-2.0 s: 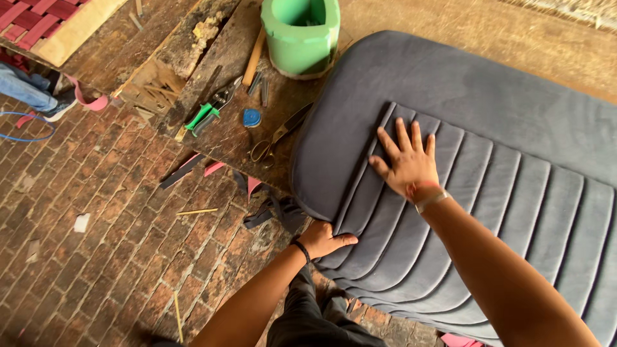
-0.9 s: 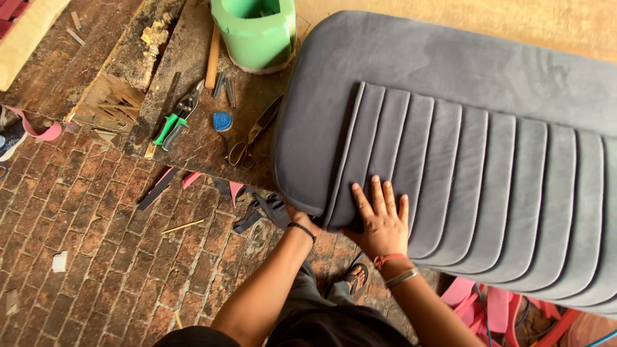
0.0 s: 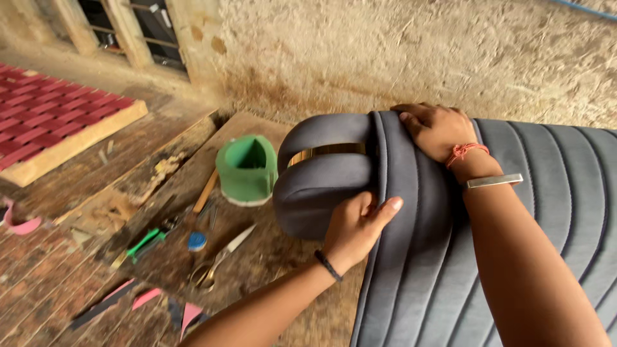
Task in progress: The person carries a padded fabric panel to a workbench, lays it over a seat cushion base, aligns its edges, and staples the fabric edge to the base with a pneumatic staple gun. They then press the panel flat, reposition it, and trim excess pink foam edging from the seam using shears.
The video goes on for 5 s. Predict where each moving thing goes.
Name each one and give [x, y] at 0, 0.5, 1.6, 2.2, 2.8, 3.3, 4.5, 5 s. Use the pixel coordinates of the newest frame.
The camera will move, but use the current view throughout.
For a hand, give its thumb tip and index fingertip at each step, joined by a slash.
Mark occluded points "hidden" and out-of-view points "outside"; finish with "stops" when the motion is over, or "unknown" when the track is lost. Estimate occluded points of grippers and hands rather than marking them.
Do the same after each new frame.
grey ribbed padded fabric panel: [501, 241] [472, 157] [447, 156] [459, 164] [428, 178] [448, 181] [423, 178] [423, 175]
grey upholstered cushion base: [458, 212] [446, 167] [404, 176] stops
left hand: [395, 196]/[370, 218] [385, 141]/[369, 161] [335, 238]/[337, 230] [345, 236]/[336, 236] [341, 251]/[339, 253] [338, 241]/[331, 246] [330, 229]/[321, 239] [334, 232]/[323, 247]
right hand: [404, 117]/[397, 109] [372, 114]/[367, 90] [360, 176]/[352, 168] [329, 226]/[331, 222] [332, 228]/[324, 220] [339, 237]/[339, 233] [369, 276]/[360, 250] [366, 269]/[356, 244]

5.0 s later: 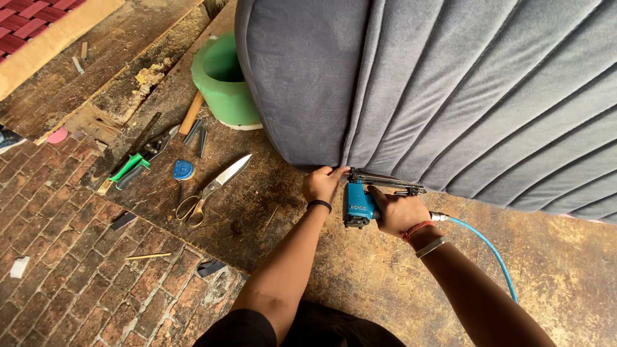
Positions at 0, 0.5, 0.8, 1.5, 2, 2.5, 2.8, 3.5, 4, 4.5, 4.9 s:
grey ribbed padded fabric panel: [492, 96] [510, 108] [510, 108] [537, 74] [502, 100] [546, 115] [554, 148] [426, 123] [476, 70] [468, 62] [471, 58]
blue pneumatic staple gun: [374, 200] [366, 204] [367, 209] [567, 305] [573, 323] [580, 342] outside stops
left hand: [346, 166]/[331, 183] [329, 162]/[323, 168] [327, 154]/[322, 152] outside outside outside outside unknown
right hand: [379, 216]/[372, 184] [371, 221]/[369, 194] [374, 227]/[371, 199] [549, 293]/[567, 281] outside outside outside [583, 269]/[539, 244] [612, 267]/[565, 249] [589, 256]/[586, 251] [587, 252]/[587, 248]

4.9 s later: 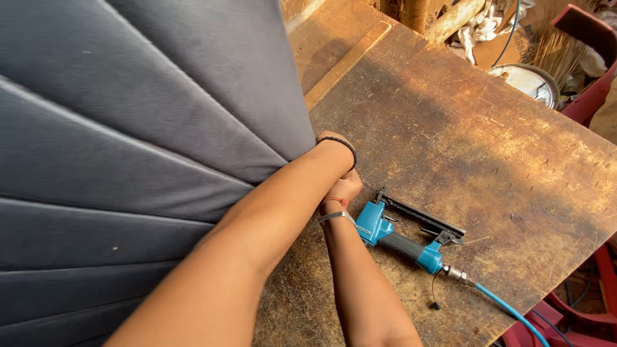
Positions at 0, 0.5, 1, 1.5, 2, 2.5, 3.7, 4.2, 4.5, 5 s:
grey ribbed padded fabric panel: [130, 159] [147, 172] [136, 166] [129, 163] [127, 171] [136, 186] outside outside [43, 240] [44, 216]
grey upholstered cushion base: [111, 173] [111, 173] [111, 173] [111, 173] [111, 173] [111, 173] [111, 173] [111, 173] outside [50, 245]
blue pneumatic staple gun: [403, 234] [405, 236] [359, 242] [335, 231] [334, 232] [377, 231] [402, 178] stops
left hand: [347, 171]/[346, 163] [337, 161]/[337, 155] [335, 156]/[327, 158] [331, 157]/[324, 164] [329, 158]/[323, 166] [329, 161]/[324, 162] outside outside [88, 90]/outside outside
right hand: [336, 155]/[337, 149] [353, 232]/[366, 227] [344, 240]/[354, 239] [327, 226]/[325, 223] [328, 225]/[323, 221] [368, 229]/[370, 224] outside outside outside [294, 20]/[300, 33]

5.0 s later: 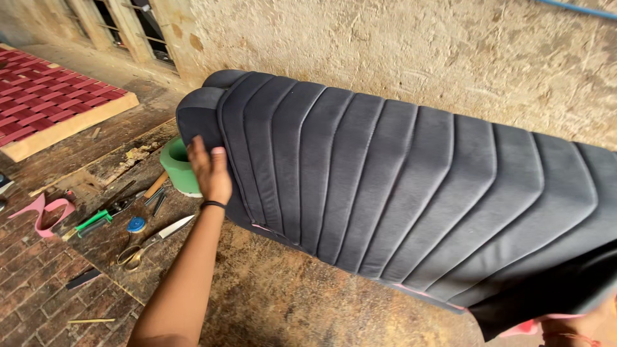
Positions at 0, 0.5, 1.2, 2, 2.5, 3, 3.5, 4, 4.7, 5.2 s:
grey ribbed padded fabric panel: [395, 188] [368, 190] [360, 276] [355, 275] [362, 284] [356, 277] stops
grey upholstered cushion base: [362, 183] [341, 183] [334, 295] [323, 286] stops
left hand: [219, 145]/[195, 132] [183, 166]/[196, 166] [202, 214]/[177, 224] [308, 335]/[308, 334] [332, 308]/[339, 287] [321, 333]/[332, 306] [319, 323]/[325, 296] [328, 332]/[336, 302] outside/[282, 307] [268, 342]/[278, 337]
right hand: [583, 266]/[568, 266] [547, 295]/[548, 305] [494, 320]/[517, 332] [315, 337]/[320, 338] outside outside outside outside outside outside

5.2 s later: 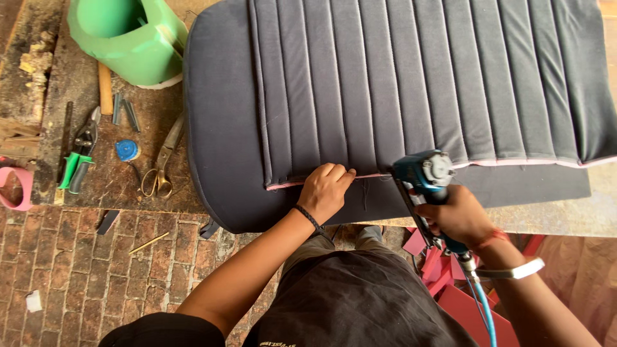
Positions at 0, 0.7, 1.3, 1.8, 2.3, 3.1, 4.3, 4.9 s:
grey ribbed padded fabric panel: [424, 72] [427, 67] [415, 66] [415, 76] [408, 83] [416, 82] [424, 78] [432, 71]
blue pneumatic staple gun: [431, 195] [380, 197] [325, 200] [385, 196] [571, 230] outside [564, 179] [519, 177]
left hand: [345, 179]/[353, 171] [320, 174]/[324, 165] [276, 169]/[281, 159] [269, 169]/[270, 154] [455, 179]/[448, 138] [459, 181]/[460, 156] [437, 174]/[433, 147] [404, 174]/[413, 154]
right hand: [421, 208]/[420, 204] [383, 204]/[385, 202] [342, 203]/[345, 200] [384, 205]/[399, 208] [524, 228]/[525, 233] [557, 214]/[560, 218] [519, 192]/[517, 190] [484, 193]/[480, 188]

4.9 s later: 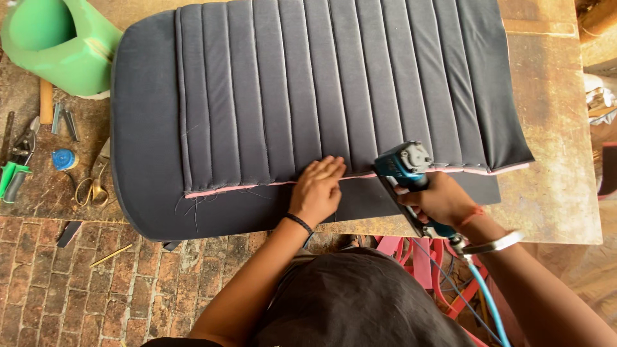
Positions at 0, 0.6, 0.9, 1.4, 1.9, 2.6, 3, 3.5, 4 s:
grey ribbed padded fabric panel: [347, 87] [345, 92] [292, 91] stops
blue pneumatic staple gun: [413, 186] [379, 190] [401, 176] [391, 81] [375, 92] stops
brass-handled shears: [97, 176] [97, 176] [97, 176] [97, 176] [97, 176] [99, 160] [119, 173] [160, 169] [339, 185]
left hand: [335, 183]/[343, 164] [307, 170]/[314, 157] [298, 169]/[290, 141] [280, 165]/[275, 142] [221, 208]/[196, 193] [125, 187]/[94, 169] [128, 187]/[121, 185] [181, 184]/[192, 186] [352, 198]/[356, 192]
right hand: [403, 202]/[403, 197] [375, 207]/[378, 204] [397, 190]/[400, 175] [388, 104]/[376, 77] [278, 163]/[264, 140] [189, 161]/[189, 123] [195, 169]/[198, 135] [203, 232]/[199, 214] [348, 237]/[344, 223]

